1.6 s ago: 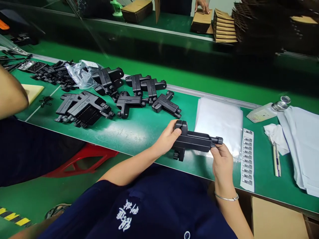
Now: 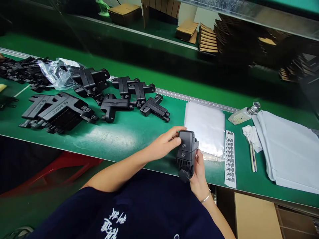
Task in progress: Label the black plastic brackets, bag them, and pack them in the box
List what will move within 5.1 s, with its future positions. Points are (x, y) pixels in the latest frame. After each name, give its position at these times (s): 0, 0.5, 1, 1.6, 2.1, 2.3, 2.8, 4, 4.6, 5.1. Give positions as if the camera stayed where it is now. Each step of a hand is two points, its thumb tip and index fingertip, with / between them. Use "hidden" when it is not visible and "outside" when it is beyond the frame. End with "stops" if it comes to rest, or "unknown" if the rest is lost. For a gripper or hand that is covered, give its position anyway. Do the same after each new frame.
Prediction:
black plastic bracket: (186, 153) (184, 149) (183, 148) (165, 137) (170, 138) (170, 138) (170, 138) (171, 139) (170, 146) (169, 145)
white strip of labels: (230, 158) (230, 158) (230, 158) (231, 159) (226, 159) (226, 165) (229, 166) (228, 158) stops
small label sticker: hidden hidden hidden hidden hidden hidden (231, 187) (235, 166) (171, 146) (170, 146)
left hand: (183, 144)/(186, 129) (173, 145)/(174, 126) (170, 133)/(180, 141) (166, 128)/(164, 121) (212, 168)/(214, 165) (211, 181)/(221, 180) (233, 190)/(232, 179) (173, 130)/(175, 128) (163, 141)/(168, 134) unknown
right hand: (195, 155)/(187, 143) (202, 157)/(198, 142) (194, 156)/(196, 149) (239, 175)/(237, 185) (227, 184)/(225, 185) (229, 190)/(226, 193) (235, 192)/(229, 194) (238, 172)/(234, 170) (176, 143)/(176, 148) (175, 143)/(175, 147)

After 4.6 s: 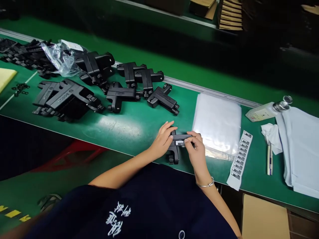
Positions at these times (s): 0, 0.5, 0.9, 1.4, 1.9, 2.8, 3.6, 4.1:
black plastic bracket: (178, 141) (177, 141) (177, 142) (178, 141) (178, 141) (176, 141) (226, 164) (250, 166)
clear plastic bag: hidden hidden hidden hidden hidden hidden (216, 129) (183, 143)
right hand: (185, 139)/(185, 144) (185, 139)/(184, 144) (184, 138)/(184, 144) (184, 139)/(184, 144) (185, 139)/(184, 143) (185, 146)/(185, 133) (228, 172)/(239, 168) (251, 178)/(239, 163)

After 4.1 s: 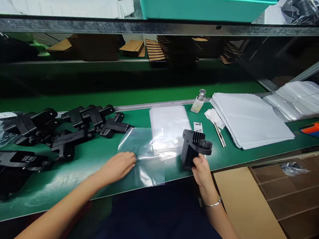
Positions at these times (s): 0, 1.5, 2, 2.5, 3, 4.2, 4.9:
black plastic bracket: (193, 147) (158, 168) (160, 155) (151, 156) (155, 154) (134, 152) (147, 157)
small label sticker: hidden (161, 169) (163, 157) (161, 158) (158, 159) (132, 156) hidden
clear plastic bag: (142, 156) (134, 136) (133, 137) (157, 158) (166, 167) (150, 146) (157, 148)
left hand: (137, 165)/(138, 165) (140, 153)/(140, 157) (142, 164)/(140, 168) (185, 192)/(180, 191) (145, 151)/(146, 135) (124, 153)/(130, 152) (128, 156)/(133, 144)
right hand: (192, 157)/(189, 149) (164, 175)/(165, 161) (165, 163)/(170, 153) (161, 162)/(160, 152) (163, 163)/(163, 153) (177, 141)/(182, 137) (167, 134)/(166, 137)

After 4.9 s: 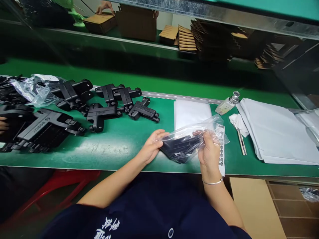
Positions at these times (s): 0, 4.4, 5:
black plastic bracket: hidden (151, 140) (177, 144)
left hand: (164, 141)/(163, 131) (150, 139)/(152, 132) (174, 145)/(170, 135)
right hand: (205, 130)/(201, 133) (160, 160)/(163, 137) (200, 147)/(193, 145)

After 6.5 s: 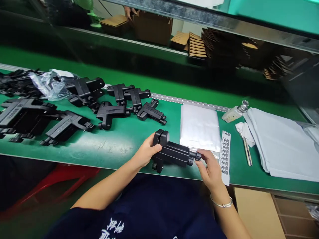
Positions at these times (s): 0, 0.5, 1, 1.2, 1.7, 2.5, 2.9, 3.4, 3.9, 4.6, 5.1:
black plastic bracket: (172, 152) (177, 151) (178, 147) (180, 148) (179, 144) (166, 137) (172, 141) (190, 154) (189, 155) (184, 154) (177, 152)
left hand: (163, 145)/(164, 137) (169, 150)/(166, 137) (168, 141)/(167, 134) (170, 140)/(170, 134) (168, 135)/(169, 132) (150, 122)/(158, 128) (158, 126)/(163, 128) (186, 148)/(187, 130) (187, 141)/(190, 133) (169, 142)/(173, 142) (165, 137)/(170, 146)
right hand: (196, 160)/(196, 152) (199, 156)/(196, 153) (197, 150)/(193, 156) (198, 147)/(193, 153) (197, 144)/(194, 146) (164, 157)/(164, 157) (182, 152)/(187, 138) (198, 148)/(187, 143) (198, 150)/(185, 143) (201, 158)/(197, 147) (189, 157)/(191, 149)

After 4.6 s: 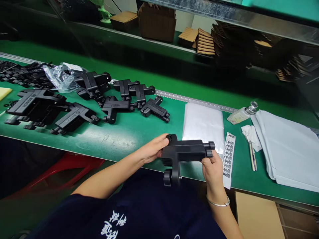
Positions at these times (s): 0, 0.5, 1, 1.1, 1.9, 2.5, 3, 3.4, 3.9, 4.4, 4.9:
black plastic bracket: (184, 153) (178, 150) (165, 143) (164, 142) (173, 143) (173, 143) (173, 142) (168, 147) (164, 147) stops
white strip of labels: (228, 159) (228, 159) (229, 159) (227, 161) (228, 168) (226, 163) stops
small label sticker: hidden hidden hidden hidden (232, 183) (235, 180) (227, 168) (174, 147) (167, 148) stops
left hand: (171, 139)/(175, 140) (167, 134)/(171, 144) (166, 130)/(165, 128) (164, 129)/(162, 127) (239, 187)/(233, 178) (235, 181)/(232, 176) (181, 139)/(182, 136) (161, 142)/(166, 138) (161, 142)/(166, 138) (160, 142)/(166, 138) (160, 146)/(166, 141)
right hand: (202, 157)/(199, 147) (190, 156)/(193, 149) (229, 157)/(227, 153) (238, 164)/(235, 169) (233, 191)/(229, 187) (238, 189)/(237, 188) (233, 168)/(230, 168) (181, 144)/(182, 148) (171, 143)/(173, 148) stops

